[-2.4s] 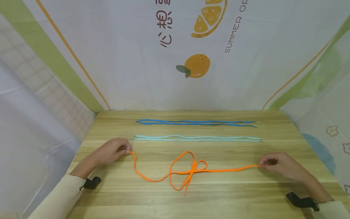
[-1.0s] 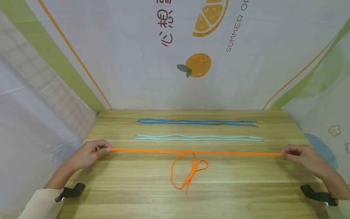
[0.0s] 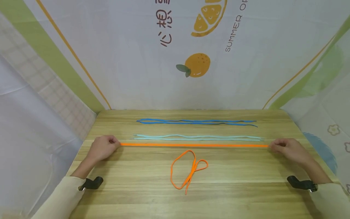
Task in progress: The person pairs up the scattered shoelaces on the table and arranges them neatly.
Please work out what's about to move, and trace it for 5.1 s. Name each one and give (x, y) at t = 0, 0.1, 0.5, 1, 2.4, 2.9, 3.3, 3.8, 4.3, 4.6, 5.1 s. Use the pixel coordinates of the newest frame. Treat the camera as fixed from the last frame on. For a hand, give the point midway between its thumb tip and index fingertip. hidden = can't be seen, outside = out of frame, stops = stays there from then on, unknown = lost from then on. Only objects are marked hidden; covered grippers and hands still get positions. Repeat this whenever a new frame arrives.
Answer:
orange shoelace: (195, 145) (194, 146) (194, 149) (193, 155) stops
left hand: (116, 145) (116, 146) (116, 149) (113, 154) (120, 154) (118, 153) (116, 149) (137, 152) (171, 165) (183, 169) (189, 174)
right hand: (268, 147) (267, 147) (267, 151) (269, 156) (264, 154) (268, 154) (270, 152) (248, 156) (221, 169) (206, 179) (194, 195)

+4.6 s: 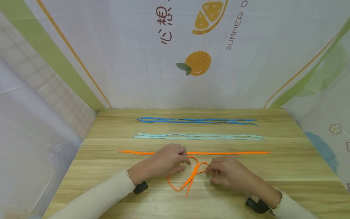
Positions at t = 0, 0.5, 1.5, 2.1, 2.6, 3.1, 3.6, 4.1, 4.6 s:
left hand: (183, 168) (189, 173) (191, 174) (187, 174) (187, 178) (181, 174) (169, 164) (149, 161) (123, 157)
right hand: (207, 178) (194, 194) (187, 195) (188, 195) (189, 195) (196, 191) (214, 178) (238, 171) (260, 164)

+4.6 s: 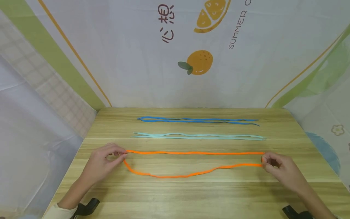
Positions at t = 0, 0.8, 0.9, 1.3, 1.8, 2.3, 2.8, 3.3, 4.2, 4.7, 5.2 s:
orange shoelace: (192, 175) (199, 155) (200, 154) (199, 155) (199, 155) (199, 156) (199, 157) (198, 157) (196, 156) stops
left hand: (124, 157) (109, 150) (108, 150) (107, 152) (107, 153) (106, 155) (110, 157) (113, 157) (116, 155) (117, 155) (119, 156)
right hand: (261, 165) (285, 156) (287, 155) (288, 155) (288, 156) (285, 157) (283, 158) (279, 156) (269, 154) stops

